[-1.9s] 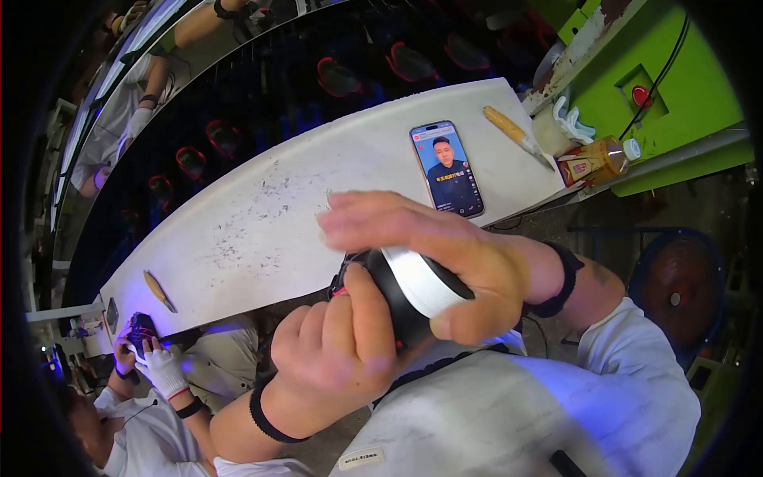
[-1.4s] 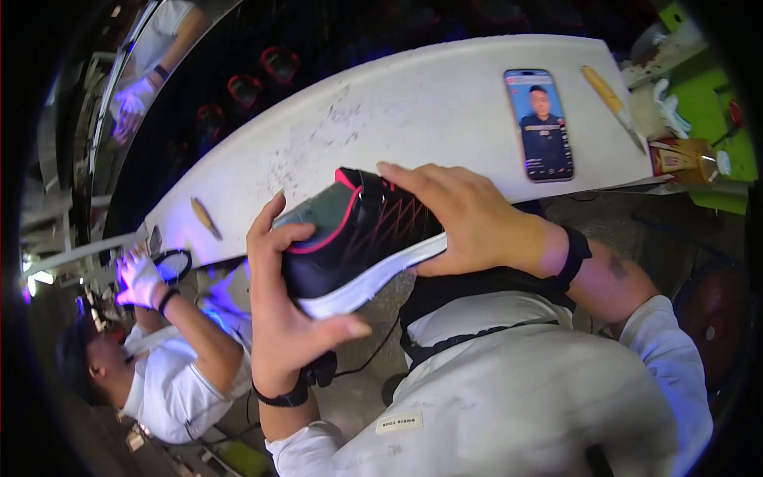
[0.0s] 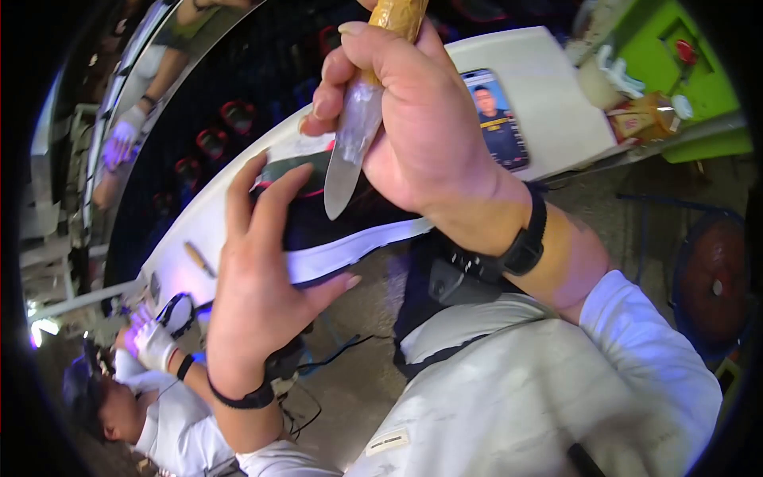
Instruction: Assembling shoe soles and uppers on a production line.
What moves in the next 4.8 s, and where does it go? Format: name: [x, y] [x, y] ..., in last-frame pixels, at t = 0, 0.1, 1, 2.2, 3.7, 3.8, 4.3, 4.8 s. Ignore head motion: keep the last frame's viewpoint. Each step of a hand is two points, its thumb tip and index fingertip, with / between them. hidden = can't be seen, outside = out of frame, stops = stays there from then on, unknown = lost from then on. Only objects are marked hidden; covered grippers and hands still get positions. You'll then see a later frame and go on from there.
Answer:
black sneaker with white sole: [334, 221] [310, 229] [337, 229] hidden hidden hidden hidden hidden
knife with yellow handle: [370, 89] [347, 104] [527, 47] [559, 103] stops
black shoe upper with pink laces: hidden hidden hidden [196, 174] [346, 202] [352, 206] [416, 196] [428, 235]
white and black shoe sole: hidden hidden hidden hidden [399, 273] [402, 266] [466, 234] [471, 290]
left hand: [332, 277]/[305, 175] [335, 274]/[306, 174] [310, 285]/[276, 221] [195, 167]/[184, 176] [304, 231]/[318, 186] [332, 226]/[339, 190] [414, 289]/[366, 237] [432, 321]/[383, 301]
right hand: [358, 28]/[357, 6] [340, 28]/[338, 20] [510, 63]/[511, 36] [110, 82]/[103, 64] [391, 305]/[419, 261] [383, 300]/[413, 263] [429, 284]/[462, 242] [464, 337]/[490, 290]

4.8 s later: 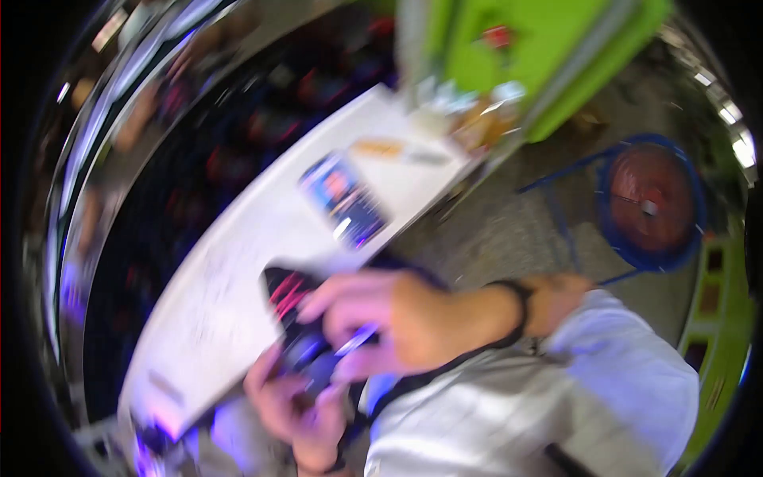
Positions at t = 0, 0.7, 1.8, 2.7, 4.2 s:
black shoe upper with pink laces: [298, 322] [314, 336] [317, 282] [296, 350] [219, 274]
white and black shoe sole: [348, 348] [362, 381] [345, 310] [335, 390] [258, 247]
left hand: [337, 382]/[297, 380] [369, 388]/[327, 402] [392, 326]/[316, 250] [360, 432]/[279, 406] [256, 298]/[188, 257]
right hand: [345, 384]/[355, 344] [377, 398]/[380, 352] [349, 237]/[327, 274] [351, 393]/[331, 363] [219, 185]/[204, 194]

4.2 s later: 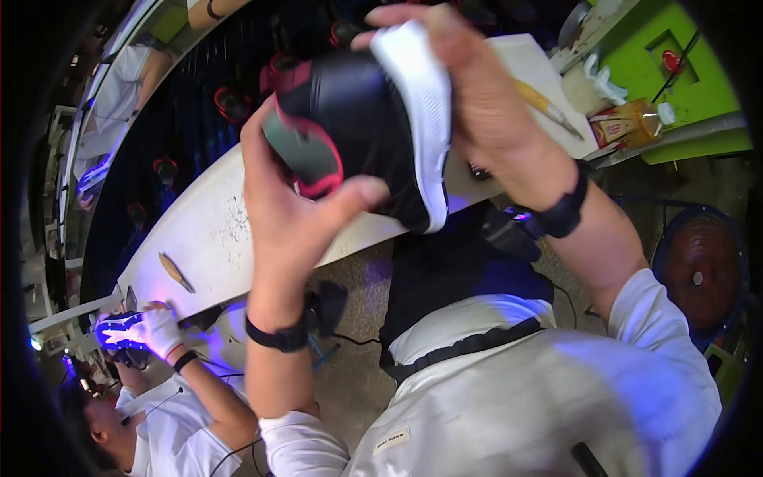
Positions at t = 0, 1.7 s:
black shoe upper with pink laces: [346, 131] [443, 273]
white and black shoe sole: [424, 119] [480, 255]
left hand: [384, 184]/[291, 102] [418, 284]/[399, 249]
right hand: [438, 12]/[368, 27] [530, 315]/[433, 230]

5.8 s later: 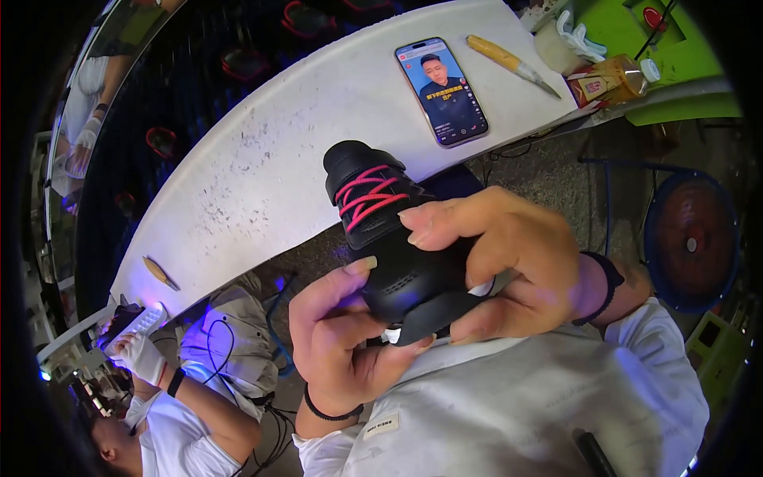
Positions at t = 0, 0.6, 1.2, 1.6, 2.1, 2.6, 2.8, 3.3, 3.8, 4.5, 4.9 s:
black shoe upper with pink laces: [391, 233] [401, 205] [440, 151] [342, 222] [355, 248] [332, 235] [327, 225] [300, 231] [279, 117] [260, 160] [265, 155]
white and black shoe sole: [439, 312] [450, 289] [484, 205] [402, 262] [403, 318] [359, 288] [352, 280] [303, 277] [345, 97] [316, 88] [278, 112]
left hand: [434, 327]/[373, 322] [458, 290]/[407, 297] [529, 231]/[441, 95] [449, 320]/[342, 221] [430, 380]/[316, 322] [372, 325]/[293, 279] [352, 321]/[286, 277] [286, 279]/[269, 256] [325, 154]/[250, 94] [269, 186]/[236, 137] [317, 189]/[259, 145]
right hand: [450, 342]/[480, 280] [499, 295]/[459, 169] [542, 155]/[481, 152] [647, 137]/[417, 172] [411, 323]/[418, 283] [385, 282]/[384, 241] [372, 271]/[382, 242] [326, 275]/[313, 250] outside/[301, 21] [325, 5]/[287, 20] [248, 57]/[233, 76]

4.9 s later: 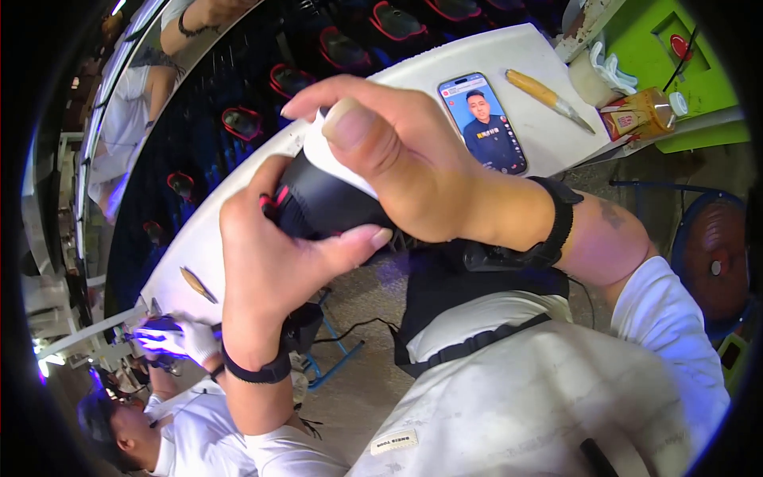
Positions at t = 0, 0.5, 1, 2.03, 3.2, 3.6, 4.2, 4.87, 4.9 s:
black shoe upper with pink laces: [328, 203] [438, 268] [453, 305] [346, 254] hidden hidden hidden hidden hidden
white and black shoe sole: [340, 161] [472, 231] [489, 284] [364, 288] hidden hidden hidden hidden hidden
black shoe upper with pink laces: hidden hidden hidden hidden [257, 103] [258, 110] [342, 218] [315, 237] [328, 246]
white and black shoe sole: hidden hidden hidden hidden hidden hidden [70, 122] [469, 296] [455, 315]
left hand: [373, 232]/[314, 184] [452, 290]/[394, 224] [439, 301]/[414, 273] [302, 274]/[284, 283] [263, 125]/[266, 126] [278, 100]/[238, 107] [276, 178]/[277, 176] [327, 282]/[308, 205] [300, 310]/[304, 213]
right hand: [327, 127]/[293, 121] [597, 290]/[390, 116] [526, 348]/[415, 270] [407, 278]/[411, 262] unknown

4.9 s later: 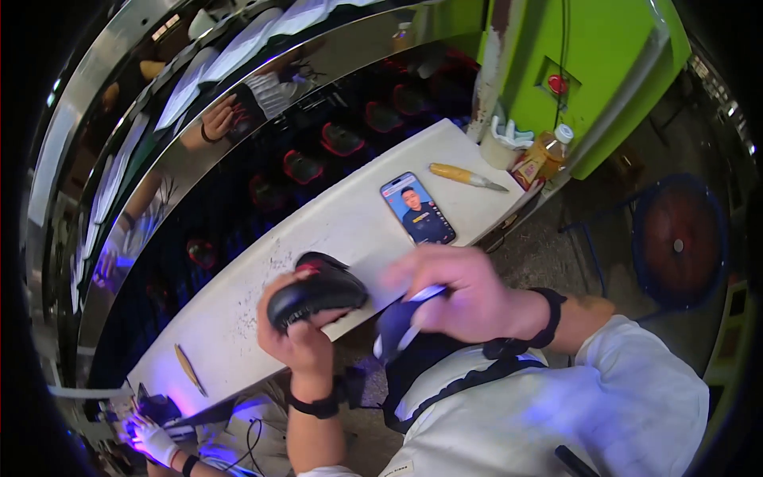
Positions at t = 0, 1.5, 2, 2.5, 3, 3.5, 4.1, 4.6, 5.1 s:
black shoe upper with pink laces: [315, 292] [392, 306] [403, 269] [415, 240] [373, 261] [347, 332] [346, 324] [319, 332] [317, 237]
white and black shoe sole: [405, 322] [445, 353] [447, 298] [444, 254] [398, 269] [376, 368] [369, 364] [334, 369] [360, 227]
left hand: [298, 332]/[294, 279] [436, 366]/[399, 371] [445, 320]/[422, 311] [442, 276]/[413, 271] [412, 290]/[381, 245] [395, 405]/[321, 374] [369, 389]/[325, 367] [320, 377]/[297, 359] [351, 269]/[283, 214]
right hand: [409, 324]/[416, 304] [459, 359]/[454, 319] [459, 227]/[433, 255] [461, 256]/[452, 204] [469, 247]/[404, 192] [397, 356]/[380, 325] [379, 353]/[380, 325] [351, 368]/[343, 340] [338, 155]/[318, 191]

